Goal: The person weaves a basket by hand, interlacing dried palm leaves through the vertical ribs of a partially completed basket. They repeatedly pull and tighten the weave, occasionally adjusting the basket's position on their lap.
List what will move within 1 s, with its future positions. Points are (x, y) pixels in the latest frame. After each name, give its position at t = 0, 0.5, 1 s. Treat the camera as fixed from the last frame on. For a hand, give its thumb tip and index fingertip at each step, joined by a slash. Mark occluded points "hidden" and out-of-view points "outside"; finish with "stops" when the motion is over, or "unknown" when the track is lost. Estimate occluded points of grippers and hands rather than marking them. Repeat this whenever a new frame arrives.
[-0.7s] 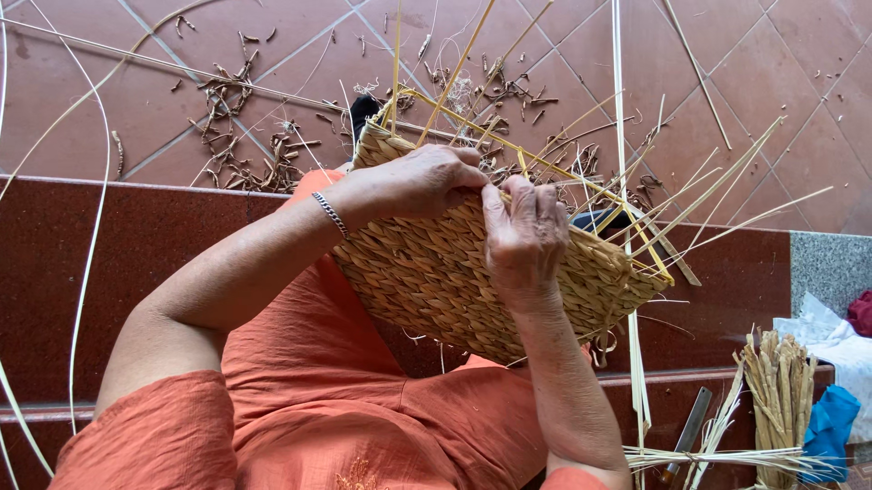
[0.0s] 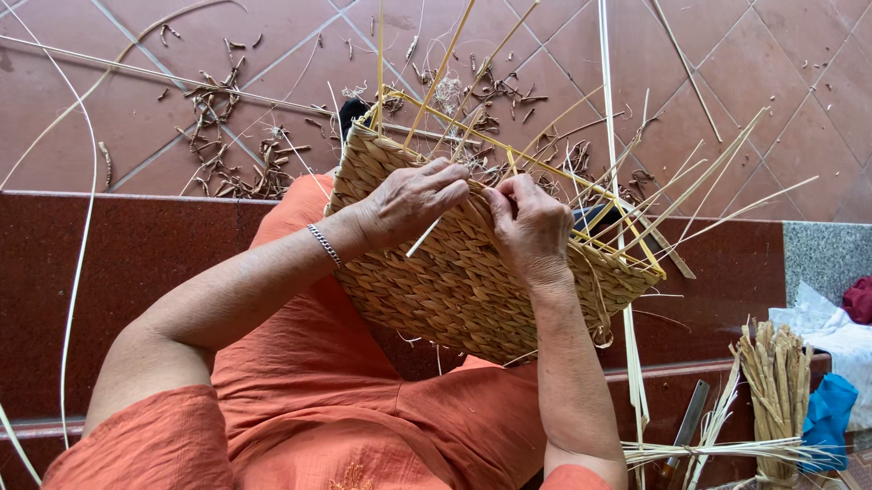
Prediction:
dried palm leaf weaving strand: (478, 193) (477, 208) (495, 208)
left hand: (450, 205)/(463, 187) (464, 166)/(483, 142) (465, 196)/(496, 182)
right hand: (487, 186)/(500, 191) (487, 205)/(500, 212) (490, 232)/(500, 217)

